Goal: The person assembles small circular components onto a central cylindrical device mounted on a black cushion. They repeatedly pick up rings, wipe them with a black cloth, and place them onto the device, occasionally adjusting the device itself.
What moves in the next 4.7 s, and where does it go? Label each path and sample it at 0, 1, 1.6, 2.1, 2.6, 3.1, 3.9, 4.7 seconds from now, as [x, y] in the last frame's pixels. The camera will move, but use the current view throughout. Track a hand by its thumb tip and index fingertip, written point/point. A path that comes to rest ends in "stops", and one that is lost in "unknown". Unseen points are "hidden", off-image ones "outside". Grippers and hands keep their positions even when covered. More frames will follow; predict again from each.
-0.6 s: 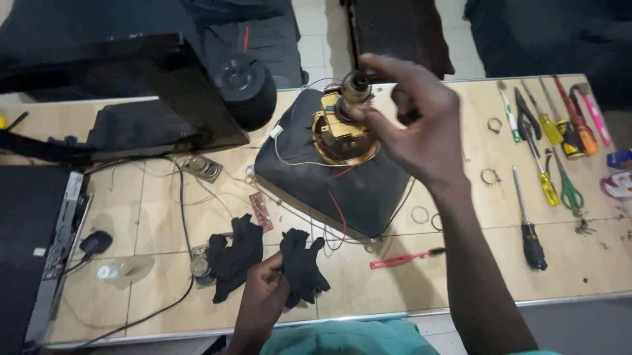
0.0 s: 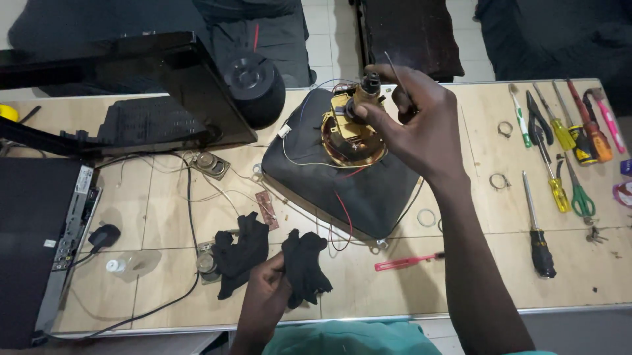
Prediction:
black cloth: [305, 266] [303, 267] [300, 269] [311, 264] [308, 271] [323, 277] [326, 272] [319, 260]
thin metal ring: [441, 225] [441, 225] [441, 225] [441, 225] [450, 231] [369, 260] hidden [327, 263]
thin metal rod tool: [395, 73] hidden [473, 136] [464, 225] [461, 219] [364, 246] [390, 243] [357, 229]
left hand: [298, 265]/[312, 251] [297, 265]/[310, 249] [288, 277]/[304, 261] [300, 267]/[312, 248] [302, 275]/[311, 254] [317, 283]/[320, 282] [328, 264]/[336, 259] [324, 261]/[322, 271]
right hand: [358, 105]/[371, 71] [381, 95]/[385, 85] [435, 138]/[433, 133] [443, 234]/[456, 220] [441, 233]/[454, 229] [382, 247]/[382, 249] [354, 253]/[358, 256] [338, 245]/[339, 249]

